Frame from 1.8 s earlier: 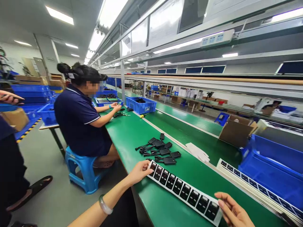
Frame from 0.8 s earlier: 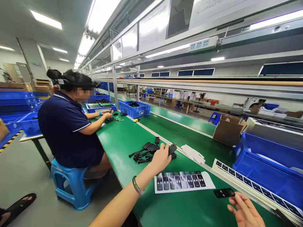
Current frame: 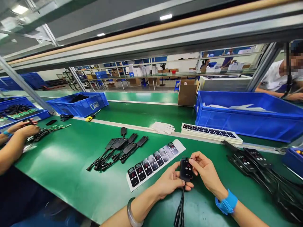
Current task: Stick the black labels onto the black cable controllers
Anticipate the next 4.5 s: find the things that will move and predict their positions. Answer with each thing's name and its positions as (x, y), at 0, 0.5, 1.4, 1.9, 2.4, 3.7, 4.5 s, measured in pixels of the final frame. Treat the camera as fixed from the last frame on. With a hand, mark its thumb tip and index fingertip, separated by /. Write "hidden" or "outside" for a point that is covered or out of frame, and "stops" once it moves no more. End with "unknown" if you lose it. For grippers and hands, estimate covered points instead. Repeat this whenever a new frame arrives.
white label backing sheet: (155, 163) (155, 163) (155, 163) (155, 163) (155, 163) (178, 150) (175, 148)
black cable controller: (186, 172) (187, 171) (187, 171) (183, 170) (182, 167) (244, 159) hidden
black label: (188, 168) (187, 168) (187, 169) (183, 168) (182, 165) (243, 159) hidden
black label: (173, 148) (173, 148) (173, 148) (173, 148) (173, 148) (198, 154) (200, 147)
black label: (169, 151) (169, 151) (169, 151) (169, 151) (169, 151) (190, 152) (185, 148)
black label: (164, 155) (164, 155) (164, 155) (164, 155) (164, 155) (183, 150) (179, 148)
black label: (159, 159) (159, 159) (159, 159) (159, 159) (159, 159) (176, 148) (173, 147)
black label: (153, 163) (153, 163) (153, 163) (153, 163) (153, 163) (169, 146) (167, 146)
left hand: (189, 185)/(188, 166) (191, 184)/(189, 166) (191, 184)/(189, 167) (182, 165)/(185, 165) (183, 164)/(181, 160) (176, 176)/(188, 163) (151, 148)/(153, 138)
right hand: (189, 158)/(192, 160) (187, 162)/(189, 163) (186, 161)/(189, 161) (179, 179)/(181, 156) (182, 167)/(179, 152) (203, 147)/(202, 150) (209, 146)/(208, 146)

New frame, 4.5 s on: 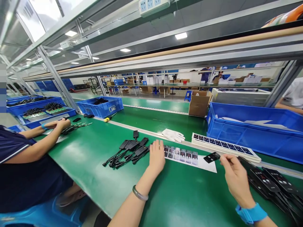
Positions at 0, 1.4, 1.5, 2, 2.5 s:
black label: (212, 158) (197, 176) stops
left hand: (161, 153)/(163, 143) (198, 190)/(196, 174) stops
right hand: (222, 157)/(221, 158) (198, 169)/(200, 171) stops

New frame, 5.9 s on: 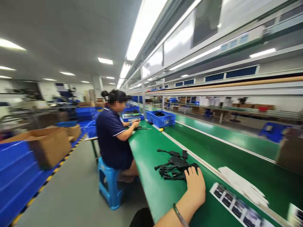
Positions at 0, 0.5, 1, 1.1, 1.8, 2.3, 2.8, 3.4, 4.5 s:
black cable controller: (193, 167) (199, 168) outside outside outside outside outside outside outside
left hand: (204, 188)/(198, 169) (206, 178)/(198, 166) outside outside outside outside outside outside outside

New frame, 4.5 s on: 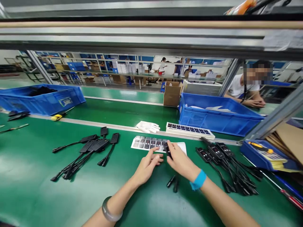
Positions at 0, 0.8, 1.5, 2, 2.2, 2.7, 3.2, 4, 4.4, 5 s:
black cable controller: (115, 139) (115, 139) (124, 139) (158, 157) (160, 158) (161, 158) (161, 158) (161, 160) (157, 154) (159, 152)
black label: hidden (164, 146) (160, 151) (162, 154) (161, 156) (162, 156) (162, 156) (161, 158) (156, 152) (159, 150)
left hand: (159, 155)/(160, 149) (150, 158)/(151, 152) (123, 144)/(120, 137) (162, 164)/(158, 155) (162, 168)/(161, 155) (164, 165)/(161, 156) (164, 166)/(161, 156) (159, 164)/(158, 156) (157, 154)/(156, 151) (157, 153)/(157, 147)
right hand: (170, 155)/(166, 140) (167, 139)/(167, 141) (166, 147)/(167, 148) (165, 146)/(166, 146) (163, 148)/(164, 149) (162, 149)/(163, 150) (162, 149)/(163, 150) (159, 154)/(161, 147) (157, 157)/(156, 147) (161, 157)/(158, 143)

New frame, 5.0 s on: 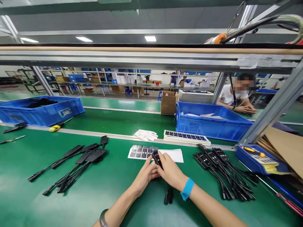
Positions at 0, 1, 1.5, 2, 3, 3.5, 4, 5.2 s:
black cable controller: (96, 155) (96, 155) (100, 153) (136, 150) (158, 165) stops
black label: hidden (157, 154) (156, 154) (159, 151) (158, 162) (158, 163) (158, 163) (156, 163)
left hand: (155, 161)/(155, 155) (143, 170)/(147, 160) (94, 157)/(95, 158) (140, 154)/(138, 152) (160, 173)/(158, 163) (161, 170)/(158, 162) (161, 171)/(158, 163) (151, 169)/(153, 164)
right hand: (159, 166)/(156, 151) (162, 149)/(162, 150) (161, 151)/(161, 154) (165, 146)/(165, 149) (159, 157)/(162, 156) (158, 157)/(161, 156) (158, 157)/(162, 157) (154, 166)/(155, 155)

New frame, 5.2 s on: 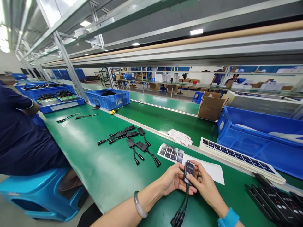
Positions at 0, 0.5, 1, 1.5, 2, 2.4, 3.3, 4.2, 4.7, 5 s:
black cable controller: (142, 146) (142, 146) (142, 146) (142, 146) (142, 146) (143, 147) (183, 163) (187, 166) stops
black label: (180, 156) (180, 156) (180, 156) (180, 156) (179, 159) (183, 162) (191, 162) (188, 164) stops
left hand: (185, 176)/(187, 170) (192, 172)/(187, 169) unknown

